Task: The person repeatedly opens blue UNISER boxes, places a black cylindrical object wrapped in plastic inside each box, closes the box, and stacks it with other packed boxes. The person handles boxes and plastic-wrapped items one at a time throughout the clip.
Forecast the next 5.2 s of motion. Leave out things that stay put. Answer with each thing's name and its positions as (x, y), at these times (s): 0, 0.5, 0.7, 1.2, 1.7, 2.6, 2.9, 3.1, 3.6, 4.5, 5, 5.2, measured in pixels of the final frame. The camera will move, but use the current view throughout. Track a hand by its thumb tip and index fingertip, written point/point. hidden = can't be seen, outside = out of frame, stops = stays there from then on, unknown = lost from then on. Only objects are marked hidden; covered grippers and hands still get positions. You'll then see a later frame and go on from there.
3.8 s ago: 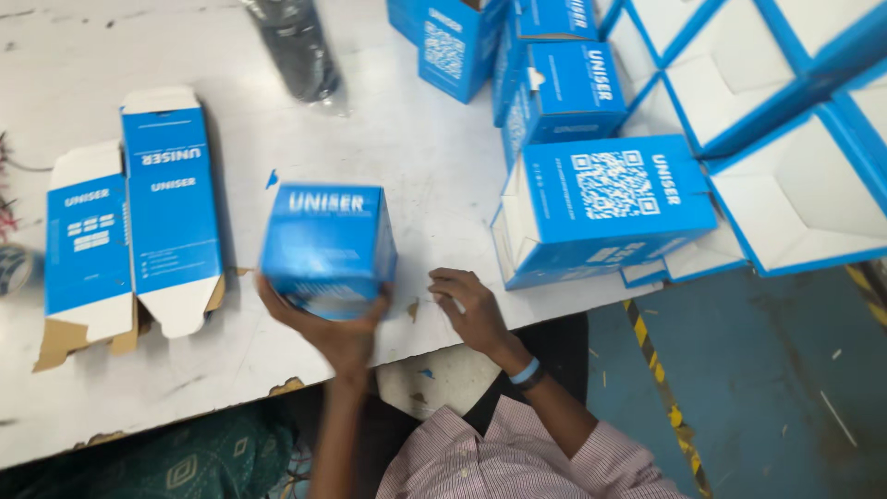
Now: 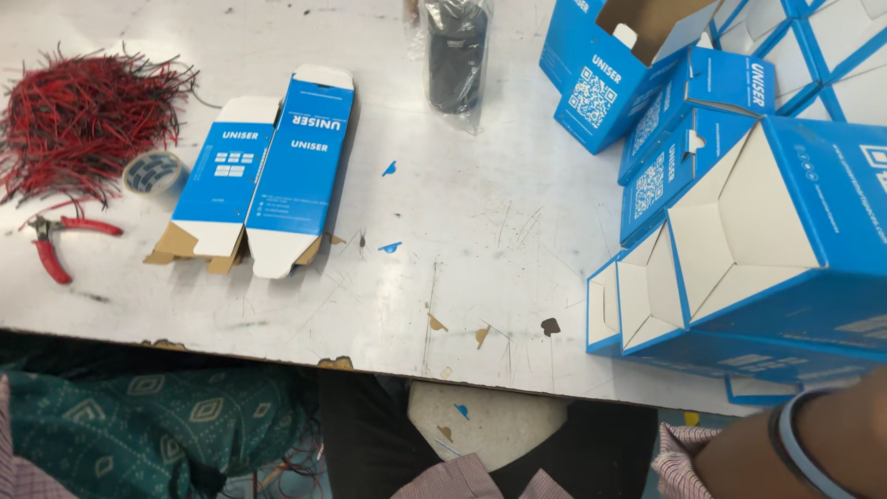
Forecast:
blue UNISER box: (624, 76) (624, 76) (624, 76) (624, 76) (624, 76) (623, 70) (512, 188) (455, 258) (432, 274) (408, 262) (406, 237) (405, 239)
black cylinder in plastic wrap: (455, 55) (455, 55) (455, 55) (455, 55) (455, 55) (455, 55) (455, 55) (455, 55) (455, 55) (455, 55) (460, 64) (478, 92)

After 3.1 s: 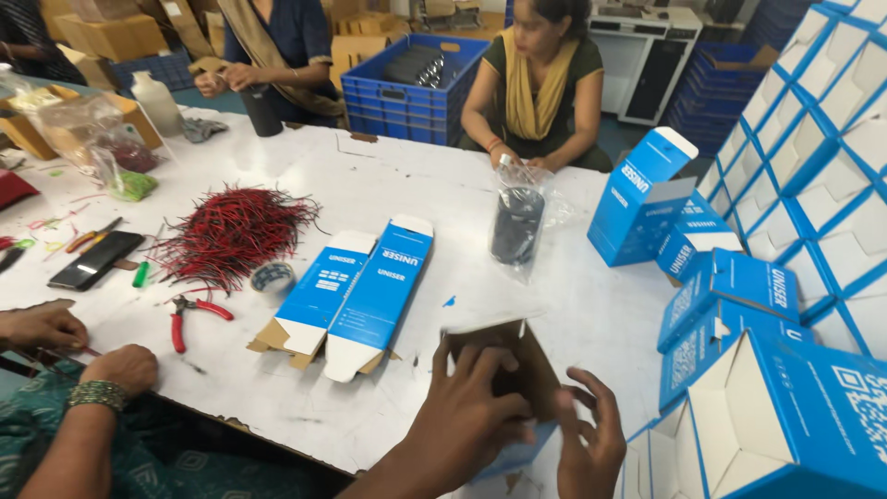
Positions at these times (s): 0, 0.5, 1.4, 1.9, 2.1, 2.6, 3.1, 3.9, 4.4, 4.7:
blue UNISER box: (499, 395) (474, 406) (453, 390) (455, 365) (453, 366) (446, 371) (457, 369) (486, 395) (485, 401) (480, 392)
black cylinder in plastic wrap: (517, 222) (517, 222) (517, 222) (521, 227) (533, 251) (552, 388) (542, 427) (474, 346) (470, 340) (443, 350)
left hand: (519, 427)/(518, 406) (431, 388)/(407, 349) (453, 460)/(401, 380) (456, 430)/(425, 385) (457, 432)/(422, 389) (450, 441)/(419, 394) (454, 442)/(419, 381) (468, 475)/(445, 394) (463, 473)/(437, 389) (467, 468)/(432, 379)
right hand: (562, 396)/(577, 373) (516, 395)/(534, 372) (515, 377)/(507, 351) (528, 203)/(551, 208) (564, 236)/(569, 255) (530, 368)/(568, 319) (533, 448)/(570, 382) (505, 329)/(518, 278) (527, 328)/(549, 284) (497, 361)/(536, 309)

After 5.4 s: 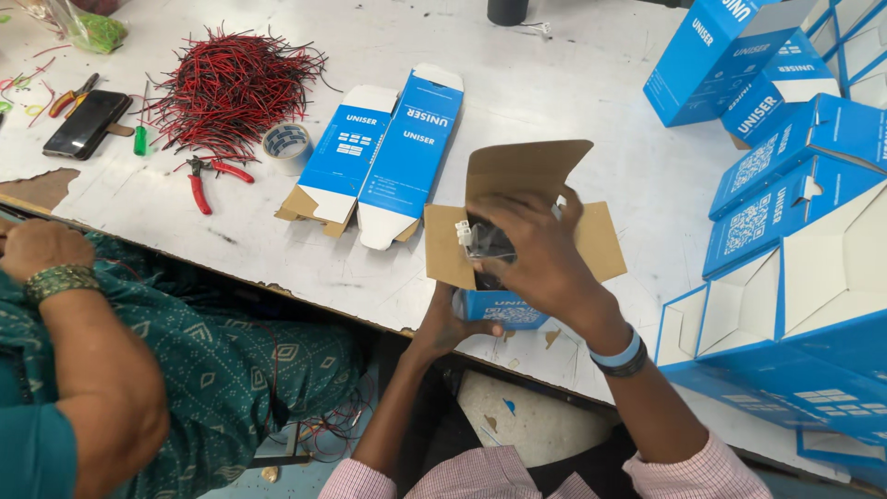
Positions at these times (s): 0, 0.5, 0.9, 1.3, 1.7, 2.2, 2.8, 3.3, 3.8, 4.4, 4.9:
black cylinder in plastic wrap: (502, 249) (522, 252) (525, 252) (529, 250) (529, 250) hidden hidden hidden hidden hidden hidden
left hand: (503, 334)/(475, 263) (499, 241)/(488, 213) (497, 248)/(499, 245) (403, 224)/(392, 197) (508, 246)/(479, 181) (510, 261)/(505, 244) (510, 311)/(511, 279) (498, 295)/(510, 286) (524, 339)/(529, 305) (523, 330)/(519, 309) (521, 325)/(514, 309)
right hand: (478, 266)/(475, 211) (525, 192)/(558, 171) (546, 229)/(544, 227) (549, 237)/(536, 226) (635, 238)/(644, 227) (612, 261)/(584, 270) (549, 292)/(563, 255) (533, 322)/(537, 298) (543, 348)/(560, 313) (543, 320)/(540, 316) (539, 307)/(544, 316)

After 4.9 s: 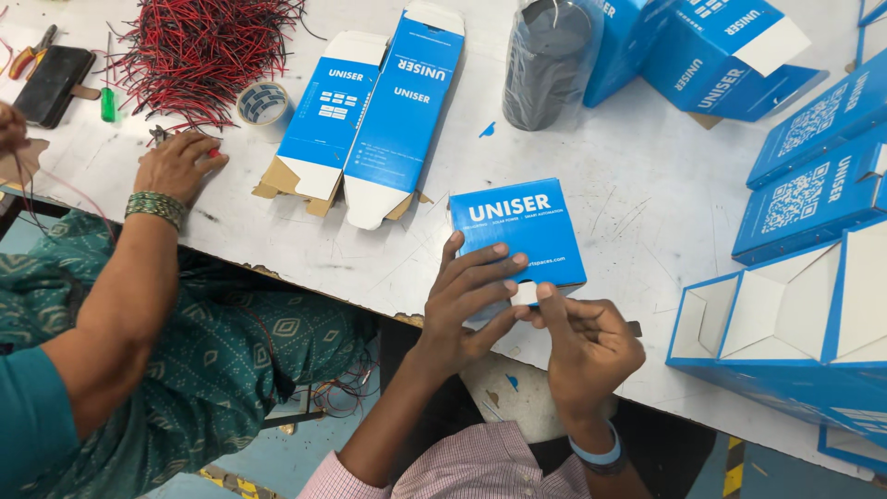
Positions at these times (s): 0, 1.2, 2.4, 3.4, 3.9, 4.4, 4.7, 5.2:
blue UNISER box: (516, 243) (517, 245) (519, 235) (509, 237) (509, 232) (529, 210) outside outside
left hand: (524, 312)/(516, 296) (527, 340)/(515, 315) (524, 294)/(506, 279) (523, 302)/(516, 286) (507, 281)/(500, 277) (549, 263)/(473, 150) outside outside
right hand: (545, 293)/(549, 302) (539, 323)/(538, 307) (534, 285)/(544, 281) (530, 293)/(544, 270) (525, 292)/(539, 272) (576, 302)/(578, 288) (572, 300)/(575, 289) (587, 315)/(588, 301)

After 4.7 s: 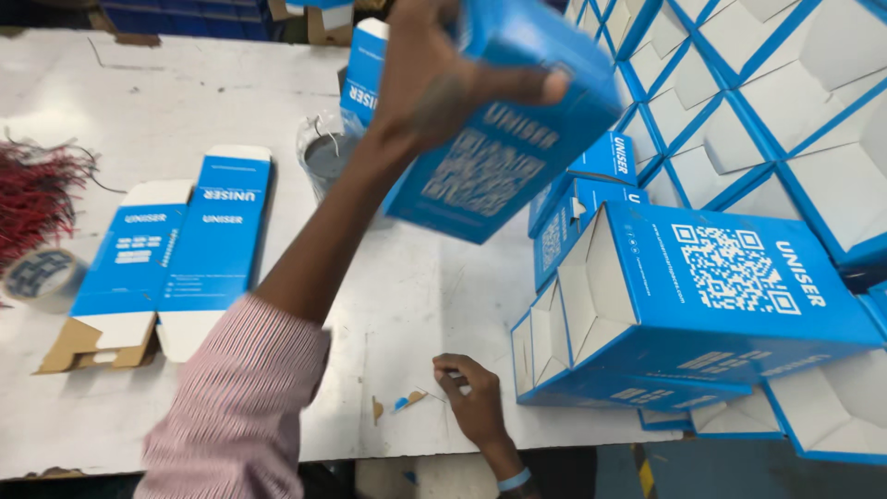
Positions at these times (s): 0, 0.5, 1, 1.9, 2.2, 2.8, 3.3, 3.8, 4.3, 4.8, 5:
blue UNISER box: (499, 125) (636, 178) (646, 191) (634, 179) (550, 129) (824, 213) (752, 220) (714, 219) stops
blue UNISER box: (366, 83) (366, 83) (366, 83) (366, 83) (366, 83) (366, 83) (366, 83) (366, 83) (391, 118) (384, 112) (401, 138)
left hand: (545, 116)/(507, 9) (711, 112)/(692, 110) unknown
right hand: (438, 372)/(437, 361) (453, 382)/(451, 369) (453, 382)/(452, 367) (438, 368)/(440, 360) (433, 366)/(434, 358) (430, 371)/(431, 362) (435, 369)/(436, 358) (440, 365)/(439, 355) (442, 362)/(443, 353) stops

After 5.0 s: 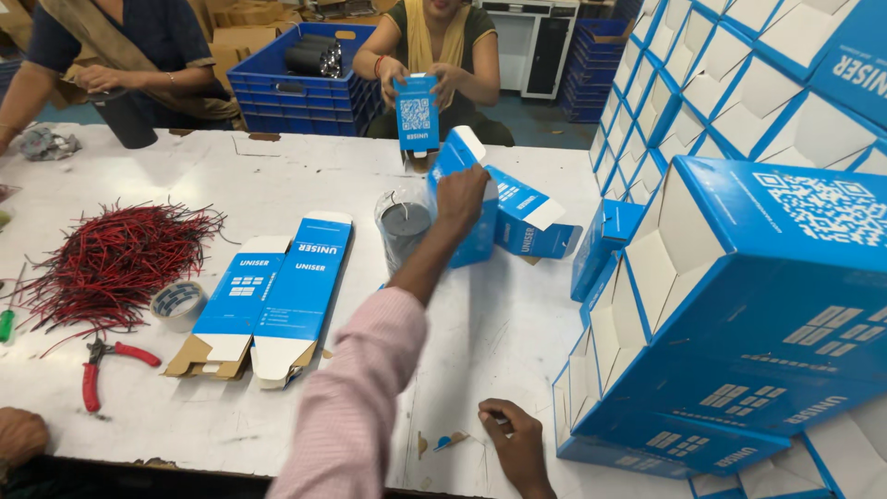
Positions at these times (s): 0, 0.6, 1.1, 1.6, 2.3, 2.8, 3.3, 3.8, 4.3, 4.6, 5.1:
blue UNISER box: (462, 205) (496, 217) (374, 331) (384, 379) (351, 386) (355, 380) (350, 378) (345, 389) (387, 399) (401, 396) (376, 396)
black cylinder in plastic wrap: (405, 233) (405, 233) (405, 233) (405, 233) (410, 243) (461, 292) (468, 314) (531, 369) (365, 420) (366, 422) (374, 424)
left hand: (476, 173)/(476, 164) (418, 279)/(400, 266) (373, 322)/(338, 292) (340, 399)/(322, 351) (379, 450)/(300, 390) (386, 446)/(302, 387) (382, 442)/(312, 376) (368, 451)/(303, 380) (401, 487)/(343, 397) (413, 482)/(356, 394) (356, 413)/(333, 387)
right hand: (483, 413)/(482, 404) (474, 236)/(514, 204) (372, 361)/(377, 353) (472, 343)/(467, 334) (404, 230)/(436, 189) (484, 278)/(499, 279) (465, 309)/(466, 276) (567, 371)/(599, 312) (404, 469)/(348, 391) (363, 446)/(353, 396) (350, 385)/(340, 363)

